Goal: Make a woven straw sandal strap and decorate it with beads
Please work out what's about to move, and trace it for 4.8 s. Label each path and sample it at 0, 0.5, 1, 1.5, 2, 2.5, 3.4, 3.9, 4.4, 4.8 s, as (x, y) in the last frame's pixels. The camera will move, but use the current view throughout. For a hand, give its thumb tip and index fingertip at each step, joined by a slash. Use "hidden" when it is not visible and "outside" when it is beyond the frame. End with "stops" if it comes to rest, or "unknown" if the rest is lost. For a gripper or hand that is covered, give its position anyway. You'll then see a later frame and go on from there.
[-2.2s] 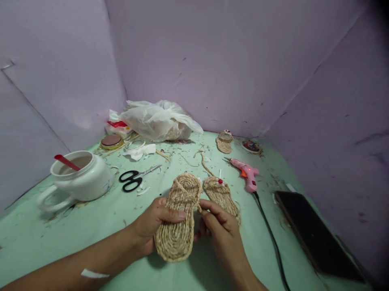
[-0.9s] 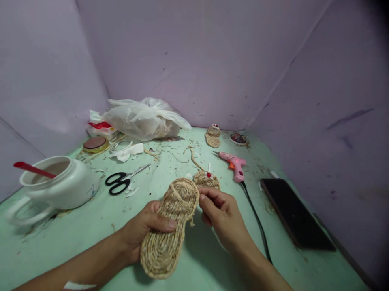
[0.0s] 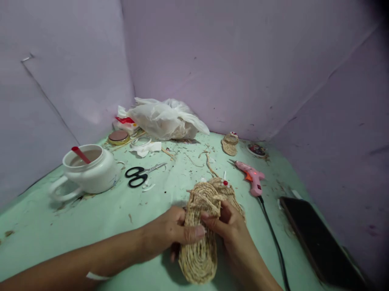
woven straw sandal with plain crossed straps: (201, 233) (204, 234) (203, 236) (206, 243) (208, 246) (204, 249) (211, 243) (207, 244) stops
left hand: (206, 226)/(206, 248) (187, 198)/(187, 195) (193, 207)/(190, 209) (195, 217)/(196, 219) (184, 193)/(184, 187) (186, 207)/(189, 209) (180, 182)/(181, 191) (192, 218)/(192, 217) (184, 219)/(199, 217) (186, 216)/(200, 215)
right hand: (201, 211)/(203, 198) (202, 212)/(202, 198) (201, 210)/(201, 198) (199, 219)/(196, 205) (198, 219)/(196, 211) (193, 224)/(192, 213) (199, 215)/(198, 204) (197, 216)/(196, 205) (200, 224)/(194, 213) (199, 219)/(197, 205)

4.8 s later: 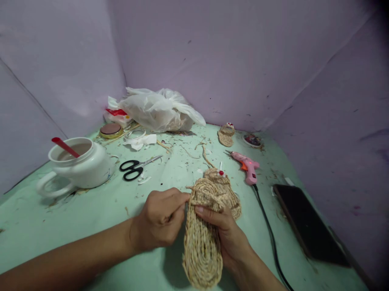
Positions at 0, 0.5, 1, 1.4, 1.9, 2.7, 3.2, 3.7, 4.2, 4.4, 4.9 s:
woven straw sandal with plain crossed straps: (204, 234) (204, 233) (210, 229) (212, 223) (204, 224) (189, 212) (192, 218) (192, 218) (192, 217) (192, 214) (195, 217)
left hand: (182, 206)/(195, 205) (187, 202)/(197, 206) (190, 198)/(199, 190) (181, 186)/(185, 183) (187, 203)/(198, 203) (185, 200)/(181, 185) (188, 205)/(183, 188) (187, 206)/(183, 189) (190, 206)/(183, 189) (190, 202)/(180, 186) (188, 206)/(176, 206)
right hand: (195, 208)/(193, 195) (197, 206)/(196, 199) (202, 201)/(199, 188) (204, 199)/(205, 188) (199, 200)/(202, 189) (198, 203)/(211, 178) (205, 195)/(207, 190) (202, 194)/(204, 192) (208, 191)/(207, 185) (212, 189)/(217, 173) (200, 192)/(205, 190)

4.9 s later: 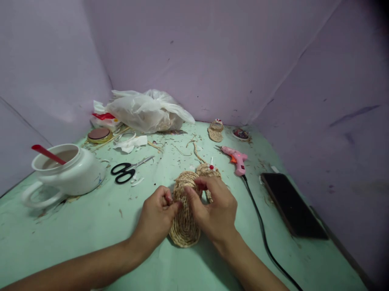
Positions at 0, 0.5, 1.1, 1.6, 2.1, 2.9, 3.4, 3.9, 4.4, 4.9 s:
woven straw sandal with plain crossed straps: (185, 210) (184, 207) (182, 198) (181, 198) (187, 208) (178, 199) (174, 187) (174, 187) (181, 195) (179, 195)
left hand: (180, 202)/(168, 203) (179, 200)/(168, 202) (177, 190)/(161, 192) (176, 190)/(163, 194) (180, 199)/(170, 204) (175, 197)/(171, 198) (179, 215)/(186, 213) (162, 178)/(152, 198) (172, 171)/(167, 165) (168, 173)/(168, 169)
right hand: (190, 187)/(194, 184) (199, 183)/(198, 177) (194, 191)/(190, 183) (199, 191)/(193, 180) (211, 191)/(226, 180) (223, 180)/(226, 183) (188, 197)/(184, 208) (199, 191)/(197, 179) (190, 182)/(189, 167) (190, 185)/(188, 170)

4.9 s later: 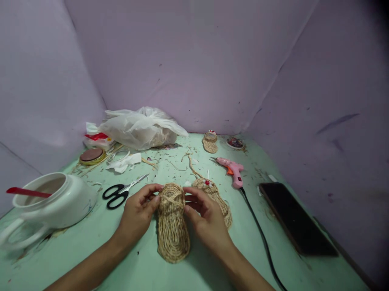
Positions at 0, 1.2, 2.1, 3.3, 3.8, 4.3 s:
woven straw sandal with plain crossed straps: (173, 222) (170, 226) (172, 214) (172, 211) (172, 212) (173, 214)
left hand: (161, 196)/(162, 190) (161, 202)/(161, 200) (174, 230)/(170, 205) (163, 232)/(173, 213) (164, 233)/(173, 213) (177, 247)/(179, 220)
right hand: (185, 208)/(182, 190) (182, 215)/(177, 195) (181, 212)/(187, 187) (178, 216)/(175, 226) (178, 213)/(176, 222) (174, 213)/(176, 215)

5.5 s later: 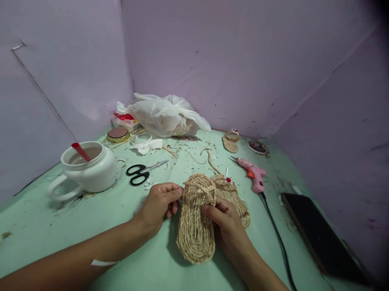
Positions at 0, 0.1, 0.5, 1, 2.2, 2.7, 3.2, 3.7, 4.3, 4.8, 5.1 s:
woven straw sandal with plain crossed straps: (197, 218) (197, 219) (197, 222) (193, 223) (200, 235) (200, 232) (203, 225) (205, 230) (206, 217) (196, 209) (197, 207)
left hand: (185, 191)/(183, 197) (185, 192)/(183, 197) (179, 183)/(176, 185) (185, 183)/(184, 188) (193, 200)/(189, 202) (192, 194)/(190, 198) (192, 197)/(190, 200) (197, 207)/(191, 205) (195, 198)/(189, 207) (195, 197)/(186, 205) (192, 197)/(184, 206)
right hand: (199, 208)/(196, 201) (199, 209)/(195, 202) (199, 210)/(195, 205) (196, 213)/(194, 215) (186, 216)/(185, 212) (188, 212)/(187, 207) (199, 199)/(197, 200) (198, 203)/(198, 203) (206, 192)/(202, 194) (203, 206)/(201, 190) (215, 188)/(204, 192)

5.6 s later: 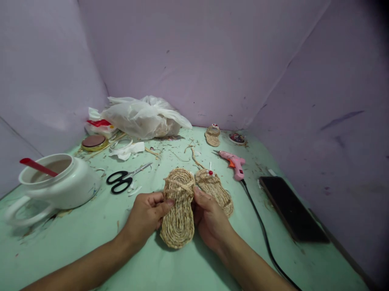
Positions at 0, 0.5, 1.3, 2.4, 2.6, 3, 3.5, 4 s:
woven straw sandal with plain crossed straps: (179, 209) (184, 202) (178, 197) stops
left hand: (183, 202)/(176, 211) (172, 189)/(164, 207) (170, 197)/(166, 200) (164, 190)/(160, 185) (163, 190)/(159, 185) (163, 188)/(158, 186) (163, 186)/(157, 186) (150, 209)/(176, 179)
right hand: (191, 187)/(183, 189) (196, 182)/(189, 183) (183, 197)/(188, 186) (179, 214)/(184, 203) (179, 212)/(188, 205) (178, 211)/(184, 203) (175, 213)/(182, 190) (186, 211)/(183, 189)

